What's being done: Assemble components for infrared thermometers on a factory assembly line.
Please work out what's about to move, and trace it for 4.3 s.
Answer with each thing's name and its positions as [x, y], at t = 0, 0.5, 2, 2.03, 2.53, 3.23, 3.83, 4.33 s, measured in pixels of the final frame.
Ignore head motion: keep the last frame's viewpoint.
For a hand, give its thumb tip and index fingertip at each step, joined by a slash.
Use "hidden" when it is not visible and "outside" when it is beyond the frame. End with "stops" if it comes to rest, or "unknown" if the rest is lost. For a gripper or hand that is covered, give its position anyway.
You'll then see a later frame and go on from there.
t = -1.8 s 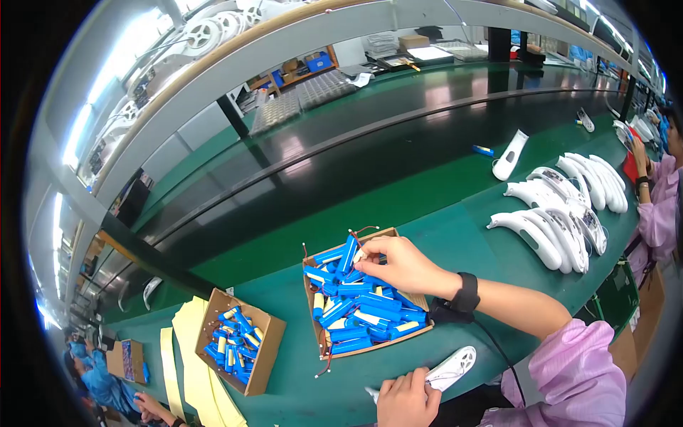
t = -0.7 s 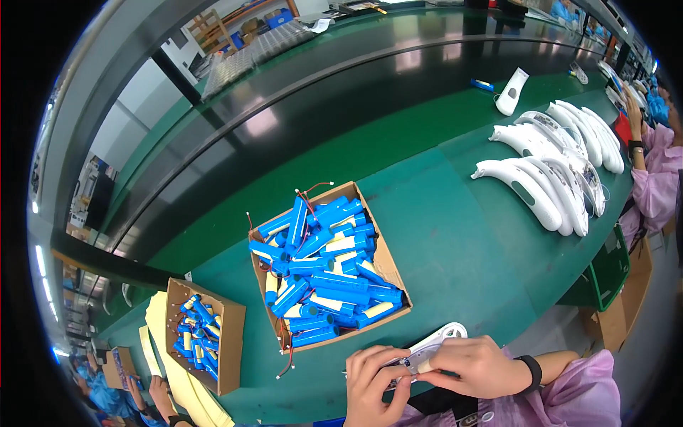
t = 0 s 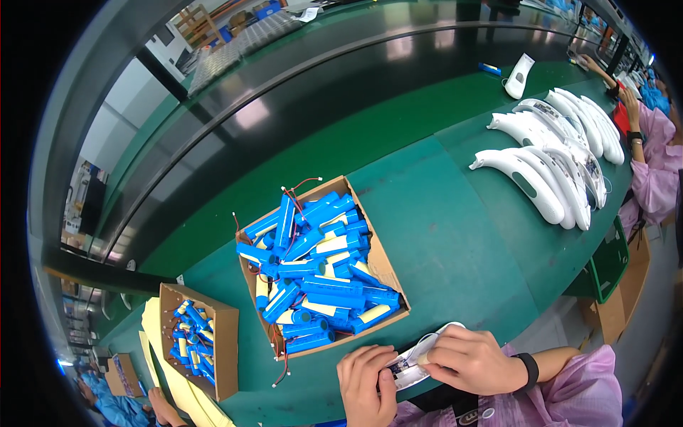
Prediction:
white thermometer shell with circuit board: [412, 362] [421, 358] [468, 356] [467, 357] [447, 397] [409, 119] [417, 66] [417, 66]
blue battery with wire: hidden hidden [503, 346] [502, 344] [479, 269] [433, 170] [394, 81] [394, 81]
left hand: [389, 369]/[393, 356] [400, 371]/[400, 350] [421, 362]/[406, 357] [421, 362]/[407, 359] [435, 368]/[425, 355] [390, 389]/[393, 385] [397, 384]/[403, 378] [426, 380]/[437, 373]
right hand: [427, 365]/[429, 358] [420, 364]/[422, 358] [445, 364]/[433, 347] [439, 360]/[428, 342] [458, 362]/[449, 346] [438, 130]/[423, 131] [564, 220]/[581, 198] [583, 226]/[595, 215]

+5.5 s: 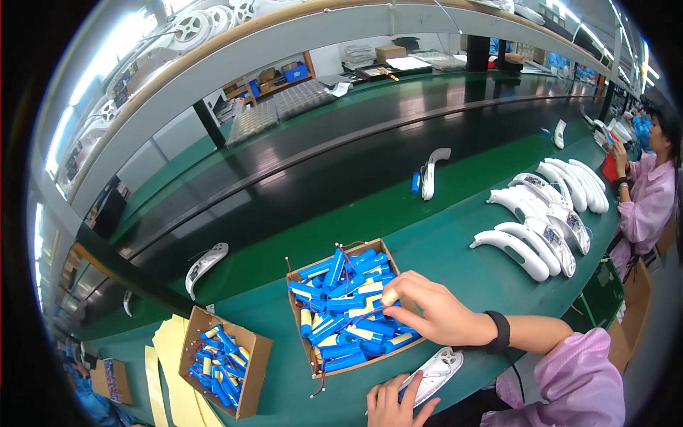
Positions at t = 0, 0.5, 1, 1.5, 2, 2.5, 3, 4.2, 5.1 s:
white thermometer shell with circuit board: [427, 379] [443, 375] [440, 374] [437, 376] [440, 376] [440, 375] [444, 371] [457, 370] [426, 178]
blue battery with wire: [386, 304] [473, 360] hidden hidden hidden hidden hidden hidden [402, 187]
white thermometer shell with circuit board: [204, 267] [204, 267] [204, 267] [204, 267] [204, 267] [204, 267] [204, 267] [204, 267] [318, 231]
left hand: [436, 401]/[419, 374] [428, 392]/[422, 383] [427, 402]/[414, 384] [420, 402]/[413, 384] [423, 402]/[414, 386] [425, 401]/[415, 383] [423, 406]/[416, 394] [435, 404]/[432, 385] [292, 232]/[285, 223]
right hand: [390, 318]/[388, 308] [454, 378]/[451, 368] [444, 406]/[443, 399] [439, 389]/[443, 384] [448, 394]/[448, 387] [441, 400]/[449, 389] [448, 397]/[445, 388] [464, 382]/[449, 367] [393, 183]/[384, 187]

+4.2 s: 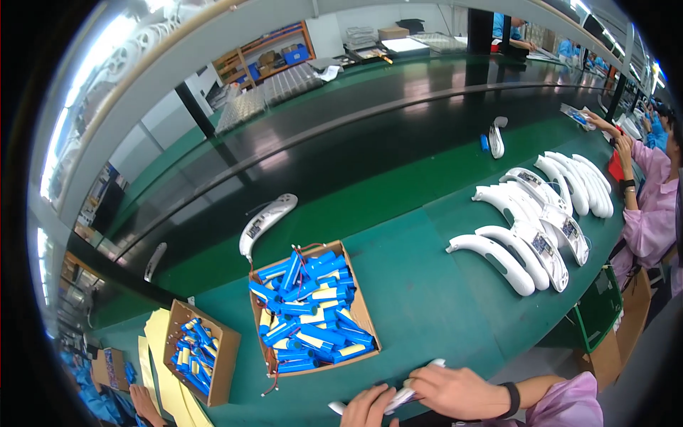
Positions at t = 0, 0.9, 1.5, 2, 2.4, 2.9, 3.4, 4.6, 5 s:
white thermometer shell with circuit board: [400, 397] [387, 177] [486, 155] stops
blue battery with wire: hidden [354, 191] [466, 166] stops
white thermometer shell with circuit board: [264, 222] [289, 228] [273, 203] [362, 423] [368, 404] [374, 400] [373, 399] [396, 393] [381, 394]
left hand: [385, 420]/[383, 402] [263, 228]/[258, 218] [254, 219]/[253, 213] [324, 421]/[332, 411] [365, 417]/[363, 409] [373, 413]/[370, 408] [364, 405]/[360, 391] [385, 392]/[374, 392] [393, 397]/[382, 388]
right hand: [424, 398]/[408, 383] [361, 178]/[357, 181] [392, 211]/[390, 201] [385, 406]/[375, 396] [385, 405]/[380, 398] [386, 417]/[386, 405] [385, 403]/[392, 396] [410, 397]/[407, 386] [327, 339]/[321, 323]

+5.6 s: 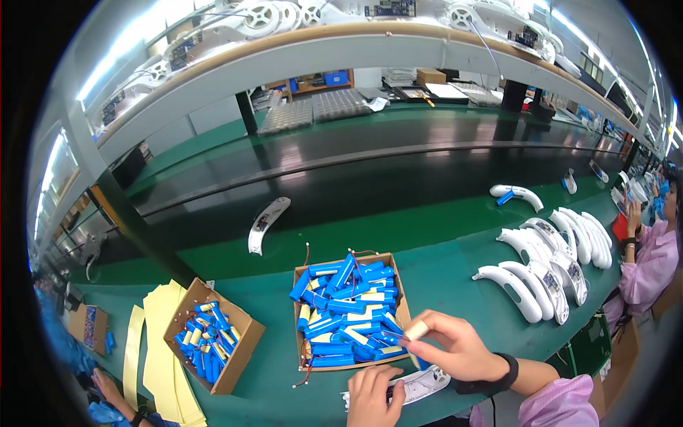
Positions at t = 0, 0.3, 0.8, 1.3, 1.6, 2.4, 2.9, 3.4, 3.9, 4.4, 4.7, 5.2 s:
white thermometer shell with circuit board: [408, 389] [399, 387] [399, 387] [400, 393] [398, 394] [399, 391] [411, 385] [414, 395] [412, 388] [456, 271] [452, 216] [443, 210]
blue battery with wire: [419, 358] [449, 403] [455, 387] [459, 374] [461, 367] [452, 366] [458, 370] [471, 350] [484, 327] [497, 302] [466, 221] [460, 226]
white thermometer shell with circuit board: [266, 223] [266, 223] [266, 223] [266, 223] [266, 223] [266, 223] [266, 223] [266, 223] [266, 223] [266, 223] [266, 223] [400, 184]
left hand: [401, 387]/[399, 371] [407, 401]/[407, 394] [405, 413]/[405, 415] [384, 400]/[386, 380] [387, 399]/[387, 381] [402, 399]/[392, 386] [404, 398]/[391, 391] [411, 405]/[401, 398] [406, 402]/[396, 386] [355, 413]/[348, 400] [334, 419]/[332, 411] outside
right hand: [409, 349]/[405, 342] [434, 397]/[426, 393] [423, 416]/[424, 408] [413, 391]/[421, 391] [412, 394]/[419, 391] [410, 400]/[417, 394] [425, 405]/[414, 393] [427, 418]/[414, 405] [424, 403]/[410, 387] [480, 315]/[486, 274] [457, 231]/[466, 214] [393, 207]/[409, 186]

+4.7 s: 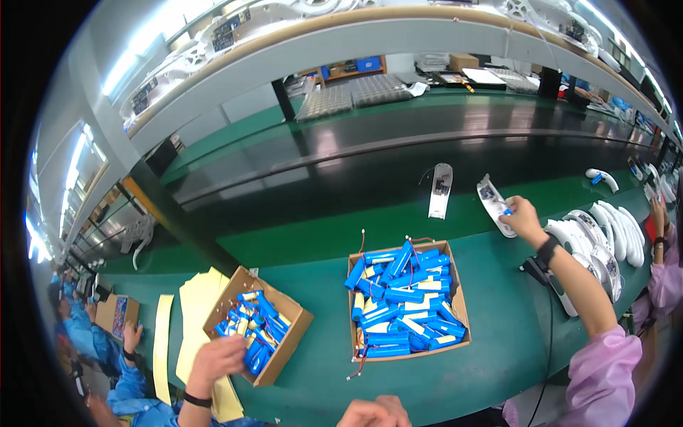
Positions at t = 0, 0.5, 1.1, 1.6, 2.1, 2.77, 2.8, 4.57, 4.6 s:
white thermometer shell with circuit board: [496, 207] [567, 198] stops
blue battery with wire: [508, 212] [528, 212] [568, 212] stops
white thermometer shell with circuit board: [441, 190] [452, 179] [509, 303] [479, 377] [439, 395] [435, 401] [435, 400] [441, 397] [441, 396]
left hand: [387, 412]/[384, 404] [375, 424]/[379, 423] [449, 401]/[452, 387] [459, 400]/[457, 374] [424, 395]/[425, 382] [425, 397]/[426, 396] [425, 396]/[426, 395] [432, 398]/[433, 387] [433, 398]/[433, 386]
right hand: [499, 222]/[507, 205] [436, 197]/[452, 176] [478, 351]/[503, 312] [482, 399]/[492, 369] [446, 389]/[449, 381] [441, 400]/[444, 391] [441, 399]/[444, 391] [446, 397]/[446, 391] [446, 397]/[446, 391]

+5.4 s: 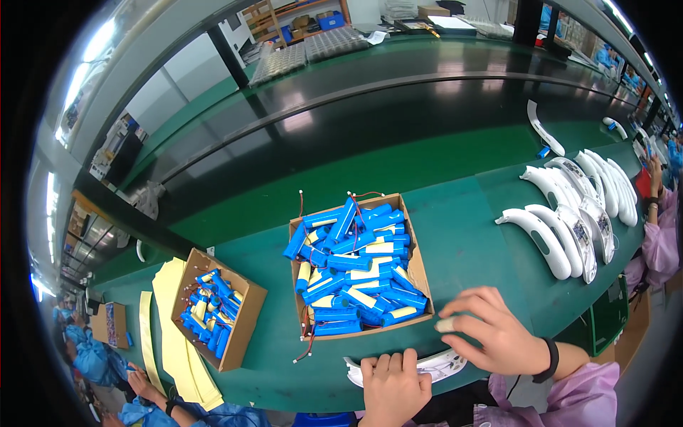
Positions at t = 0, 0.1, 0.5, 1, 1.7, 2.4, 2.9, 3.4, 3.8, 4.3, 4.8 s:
blue battery with wire: [401, 314] [401, 314] [409, 312] [472, 360] [464, 374] [457, 386] [454, 384] [450, 381] [449, 379] hidden hidden
left hand: [419, 372]/[409, 356] [421, 370]/[411, 355] [414, 370]/[407, 355] [399, 365]/[400, 352] [409, 389]/[406, 382] [411, 391]/[413, 375] [414, 396]/[410, 391] [398, 371]/[402, 355] [400, 370]/[403, 355] [398, 370]/[399, 359] [414, 379]/[407, 361]
right hand: [446, 342]/[446, 330] [426, 332]/[426, 315] [409, 329]/[412, 305] [452, 371]/[451, 360] [420, 396]/[419, 384] [426, 388]/[432, 379] [438, 405]/[426, 401] [427, 378]/[434, 376] [423, 377]/[432, 377] [423, 378]/[432, 376] [419, 382]/[426, 377]

